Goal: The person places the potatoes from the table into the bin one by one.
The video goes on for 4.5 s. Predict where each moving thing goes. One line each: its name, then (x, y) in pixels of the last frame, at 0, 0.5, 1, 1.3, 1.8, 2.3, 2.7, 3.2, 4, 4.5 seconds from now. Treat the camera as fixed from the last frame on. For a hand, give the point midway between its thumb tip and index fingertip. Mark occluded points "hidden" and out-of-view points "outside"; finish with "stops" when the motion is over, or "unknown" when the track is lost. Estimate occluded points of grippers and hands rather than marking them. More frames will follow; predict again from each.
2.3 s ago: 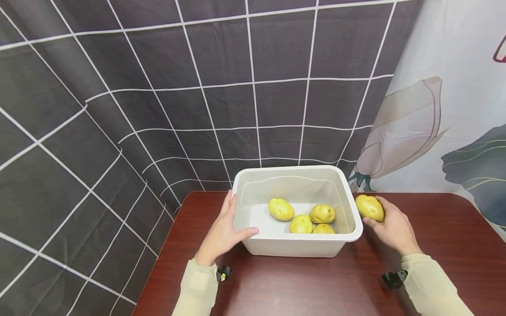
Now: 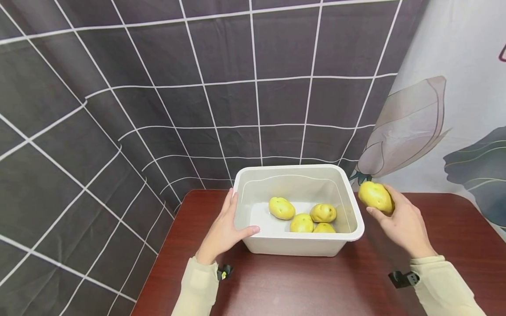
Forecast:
large yellow potato: (376, 197) (375, 195) (374, 194) (372, 194) (369, 193) (367, 193) (365, 193) (360, 194) (351, 195) (343, 197)
right hand: (381, 197) (381, 195) (380, 194) (378, 194) (374, 194) (373, 193) (370, 193) (365, 195) (355, 195) (348, 198)

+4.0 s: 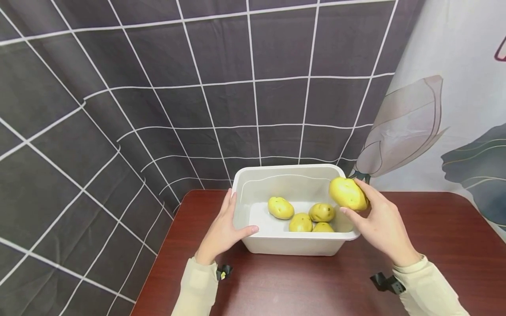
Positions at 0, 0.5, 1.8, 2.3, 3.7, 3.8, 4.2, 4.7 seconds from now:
large yellow potato: (349, 194) (342, 196) (323, 202) (314, 205) (293, 206) (292, 206) (289, 207) (289, 208)
right hand: (353, 195) (346, 197) (326, 204) (317, 206) (295, 206) (295, 207) stops

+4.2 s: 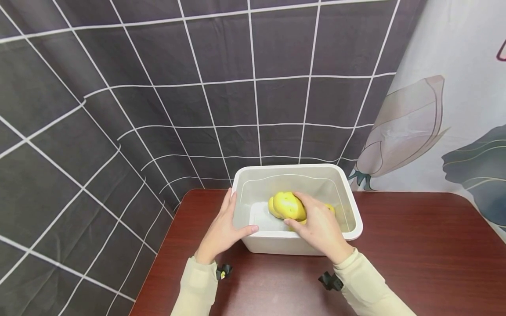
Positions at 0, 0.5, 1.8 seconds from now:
large yellow potato: (289, 206) (289, 208) (278, 226)

